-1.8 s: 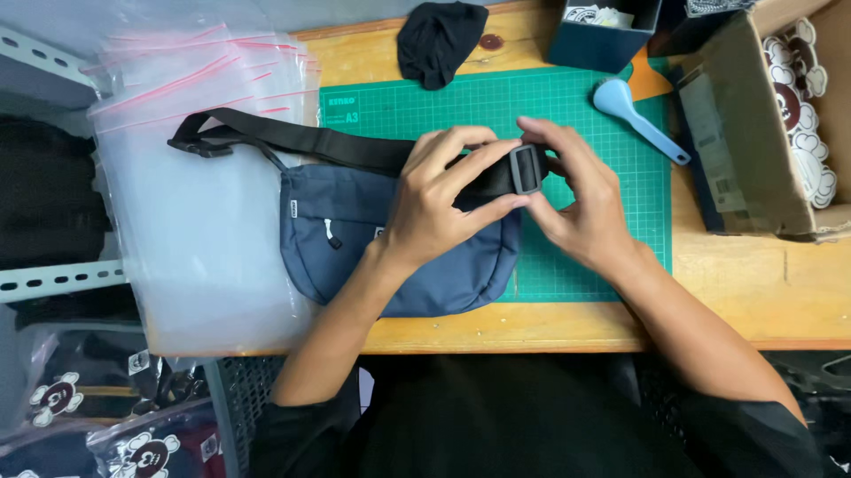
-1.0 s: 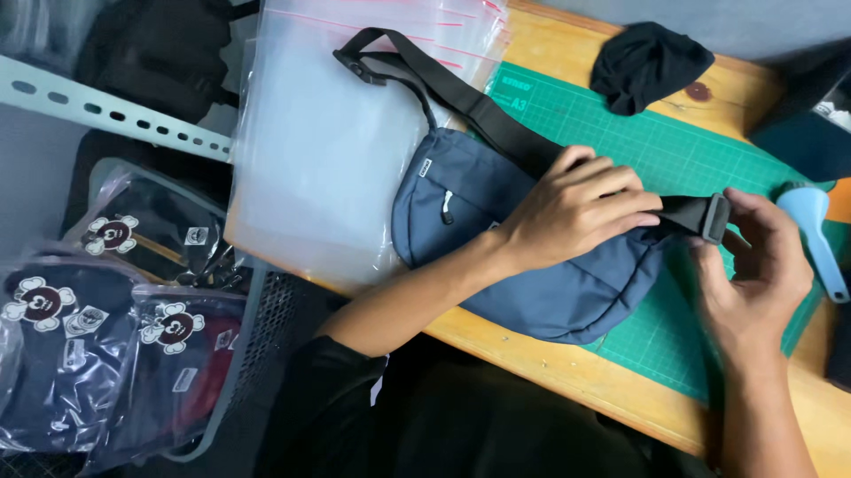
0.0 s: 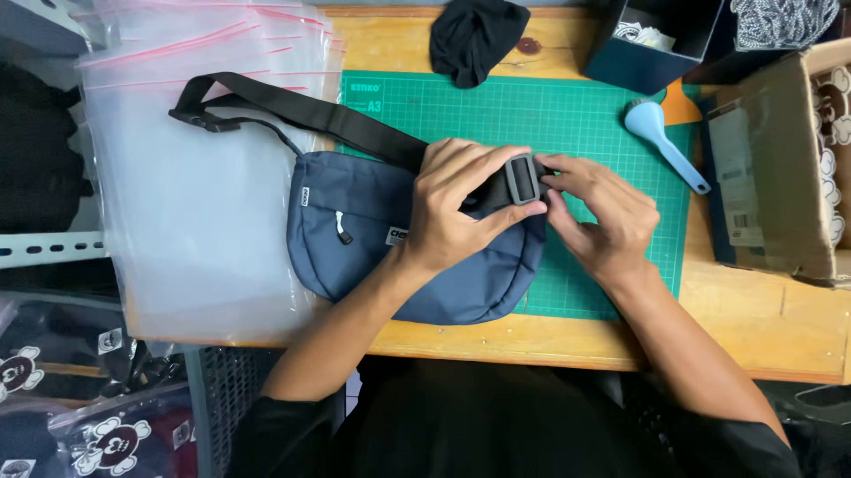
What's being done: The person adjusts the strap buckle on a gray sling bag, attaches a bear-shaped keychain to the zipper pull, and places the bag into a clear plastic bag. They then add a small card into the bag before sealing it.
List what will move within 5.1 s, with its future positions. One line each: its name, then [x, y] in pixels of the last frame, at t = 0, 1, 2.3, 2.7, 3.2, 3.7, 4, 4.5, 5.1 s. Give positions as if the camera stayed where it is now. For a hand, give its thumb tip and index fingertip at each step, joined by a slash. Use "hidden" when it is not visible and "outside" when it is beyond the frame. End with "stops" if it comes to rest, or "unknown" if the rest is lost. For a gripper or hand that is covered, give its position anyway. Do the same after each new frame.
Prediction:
blue-gray sling bag with black strap: [406, 232] [416, 238] [421, 241] [429, 247] [429, 242] [434, 243] [428, 242] stops
left hand: [546, 205]/[527, 148] [541, 208]/[532, 155] [545, 211]/[536, 162] [544, 224]/[542, 168] [528, 204]/[529, 151] [526, 196]/[525, 194] [526, 198]/[521, 199] [528, 194]/[516, 208] [536, 194]/[526, 148]
right hand: [544, 182]/[545, 184] [549, 188]/[534, 184] [546, 206]/[542, 198] [550, 212]/[539, 217] [553, 195]/[561, 183] [555, 190]/[557, 189] [548, 201]/[558, 204] [546, 202]/[557, 205] [537, 196]/[549, 165]

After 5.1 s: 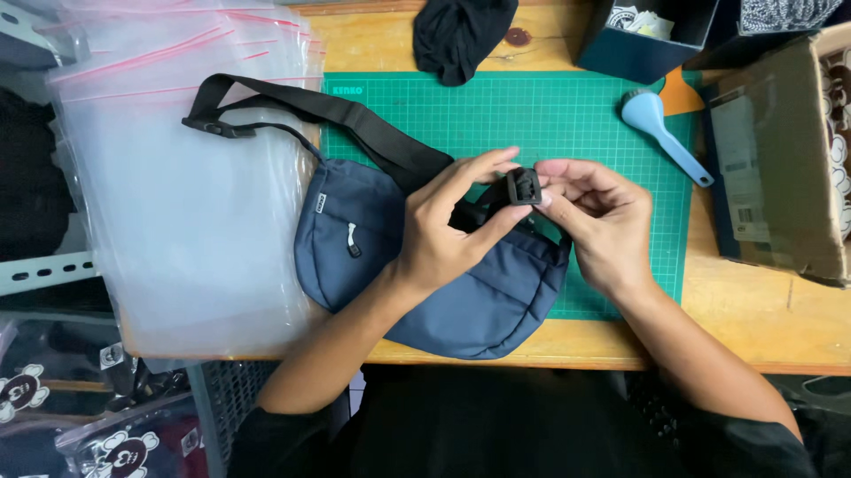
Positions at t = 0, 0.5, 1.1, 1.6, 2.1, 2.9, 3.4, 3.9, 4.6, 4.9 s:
left hand: [529, 202]/[516, 155] [537, 212]/[526, 171] [526, 203]/[515, 162] [514, 193]/[497, 158] [529, 204]/[515, 161] [521, 202]/[504, 155] [521, 197]/[506, 157] [521, 196]/[508, 157] [540, 222]/[527, 174] [533, 228]/[532, 197]
right hand: [533, 197]/[544, 163] [542, 195]/[542, 193] [579, 179]/[530, 197] [537, 208]/[522, 192] [534, 204]/[531, 179] [540, 191]/[542, 188] [547, 187]/[544, 205] [547, 186]/[545, 204] [541, 197]/[556, 184] [547, 199]/[549, 193]

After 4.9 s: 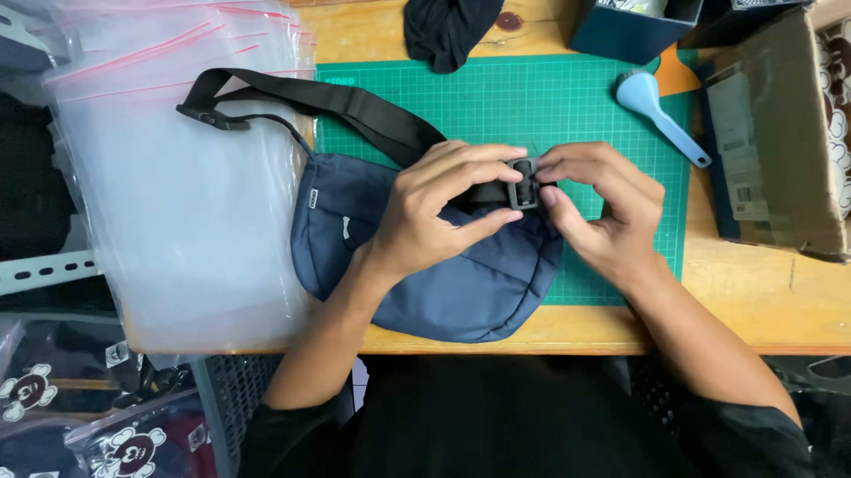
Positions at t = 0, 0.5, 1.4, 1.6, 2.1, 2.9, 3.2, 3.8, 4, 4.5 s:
left hand: [525, 209]/[522, 177] [516, 212]/[512, 183] [517, 216]/[516, 183] [519, 217]/[519, 187] [517, 225]/[520, 175] [523, 210]/[522, 174] [518, 211]/[521, 176] [523, 209]/[518, 181] [515, 197]/[518, 163] [522, 189]/[514, 149]
right hand: [539, 181]/[541, 174] [522, 200]/[527, 201] [518, 205]/[520, 202] [517, 201]/[520, 204] [520, 191]/[522, 193] [521, 181]/[520, 184] [524, 192]/[521, 195] [535, 174]/[528, 170] [542, 173]/[536, 167] [513, 195]/[531, 143]

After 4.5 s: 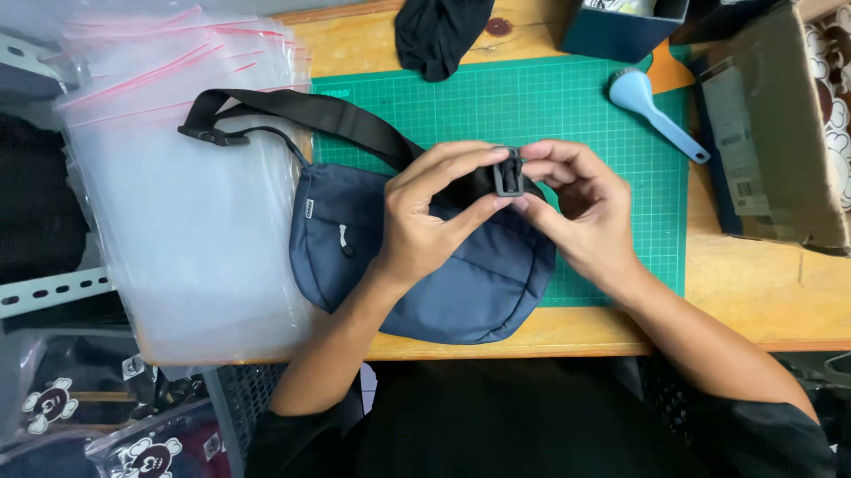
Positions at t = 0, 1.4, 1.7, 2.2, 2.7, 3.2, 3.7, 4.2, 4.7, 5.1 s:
left hand: [514, 195]/[504, 157] [508, 205]/[506, 186] [508, 197]/[507, 186] [525, 212]/[507, 187] [528, 240]/[524, 215] [527, 228]/[514, 187] [527, 222]/[521, 173] [522, 224]/[521, 177] [527, 222]/[531, 179] [527, 222]/[512, 156]
right hand: [508, 200]/[525, 148] [507, 213]/[510, 203] [514, 207]/[519, 193] [522, 195]/[522, 187] [523, 224]/[526, 249] [526, 199]/[518, 194] [522, 202]/[512, 200] [526, 192]/[516, 197] [535, 185]/[520, 180] [521, 207]/[520, 190]

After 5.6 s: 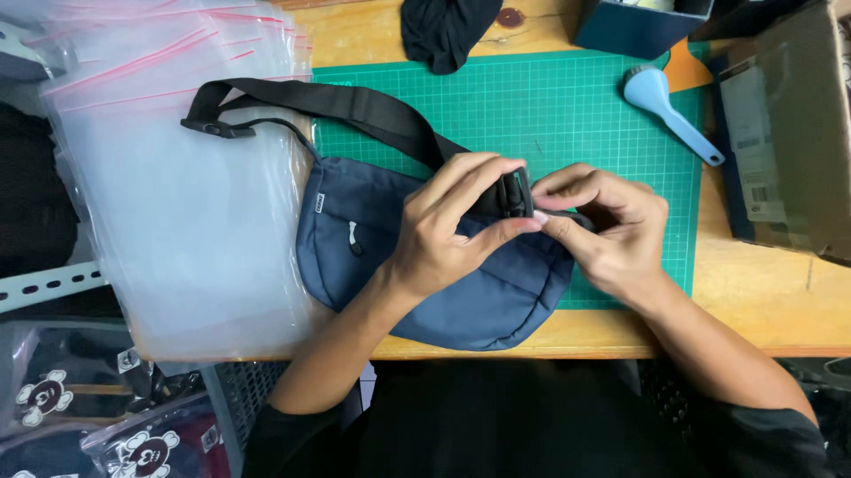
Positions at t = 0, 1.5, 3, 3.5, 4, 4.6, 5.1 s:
blue-gray sling bag with black strap: [424, 248] [422, 250] [427, 248] [440, 246] [437, 244] [443, 229] [435, 237]
left hand: [538, 215]/[522, 162] [522, 239]/[527, 173] [513, 226]/[496, 221] [526, 211]/[527, 191] [524, 217]/[506, 219] [451, 198]/[417, 237] [537, 247]/[515, 185]
right hand: [535, 214]/[548, 204] [528, 254]/[530, 164] [511, 247]/[535, 201] [526, 230]/[551, 178] [519, 251]/[531, 196] [538, 233]/[550, 181] [517, 263]/[520, 176]

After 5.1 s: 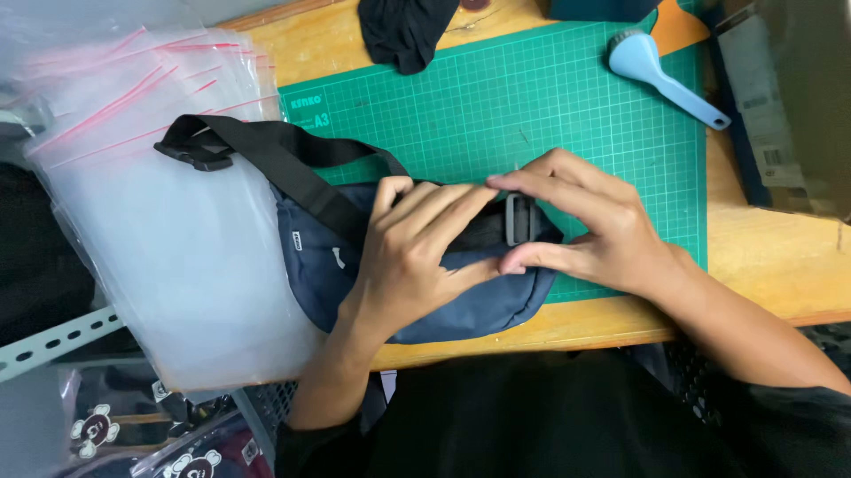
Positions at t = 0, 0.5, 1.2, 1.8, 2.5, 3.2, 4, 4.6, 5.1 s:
blue-gray sling bag with black strap: [415, 258] [417, 268] [469, 283] [464, 293] [458, 295] [457, 291] [443, 287] [447, 278] [451, 284]
left hand: [521, 255]/[491, 193] [525, 275]/[499, 218] [498, 279]/[476, 203] [525, 301]/[514, 232] [530, 303]/[516, 235] [512, 251]/[509, 210] [504, 261]/[479, 205] [506, 243]/[483, 200] [522, 253]/[494, 205]
right hand: [504, 273]/[496, 182] [506, 276]/[499, 179] [543, 280]/[527, 207] [524, 245]/[495, 262] [523, 248]/[508, 246] [521, 232]/[539, 253] [511, 233]/[510, 240] [516, 213]/[509, 215] [522, 276]/[494, 186]

